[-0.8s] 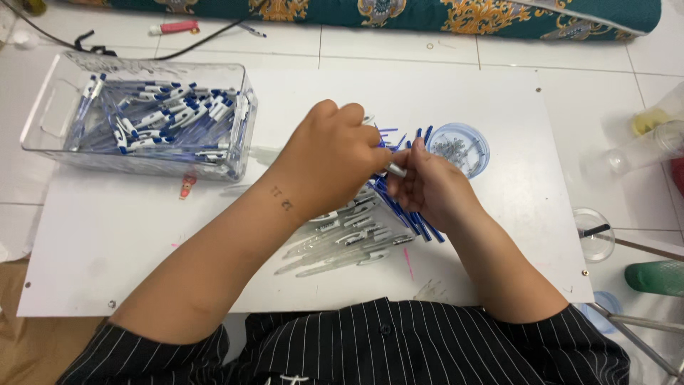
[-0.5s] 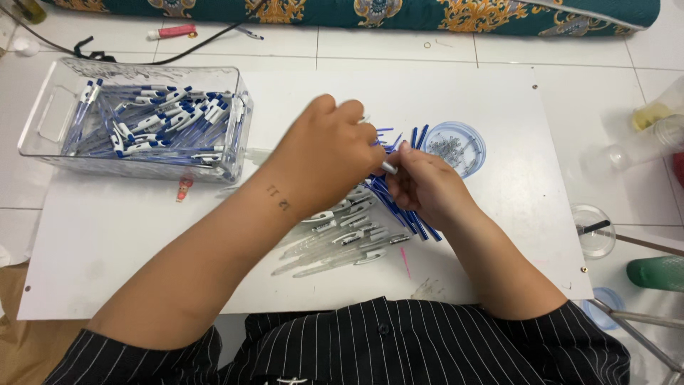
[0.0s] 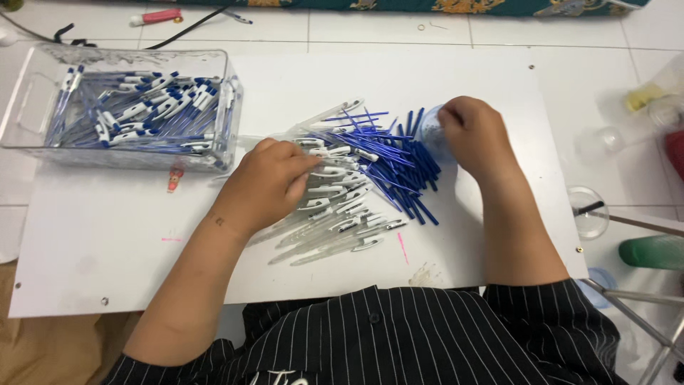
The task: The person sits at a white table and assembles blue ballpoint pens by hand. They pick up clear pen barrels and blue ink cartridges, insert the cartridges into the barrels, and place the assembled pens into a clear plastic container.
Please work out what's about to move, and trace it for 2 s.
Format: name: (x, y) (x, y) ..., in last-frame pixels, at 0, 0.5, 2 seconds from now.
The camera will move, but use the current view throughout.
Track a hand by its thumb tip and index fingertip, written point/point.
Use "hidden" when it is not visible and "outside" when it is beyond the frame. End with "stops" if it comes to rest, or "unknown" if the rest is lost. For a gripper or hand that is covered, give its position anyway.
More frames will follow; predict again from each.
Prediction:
blue ballpoint pen with white clip: hidden (193, 97) (366, 158)
left hand: (304, 177)/(318, 166) (200, 103)/(205, 86) (345, 167)/(365, 152)
right hand: (441, 114)/(442, 112) (454, 110)/(458, 104) (393, 137)/(391, 148)

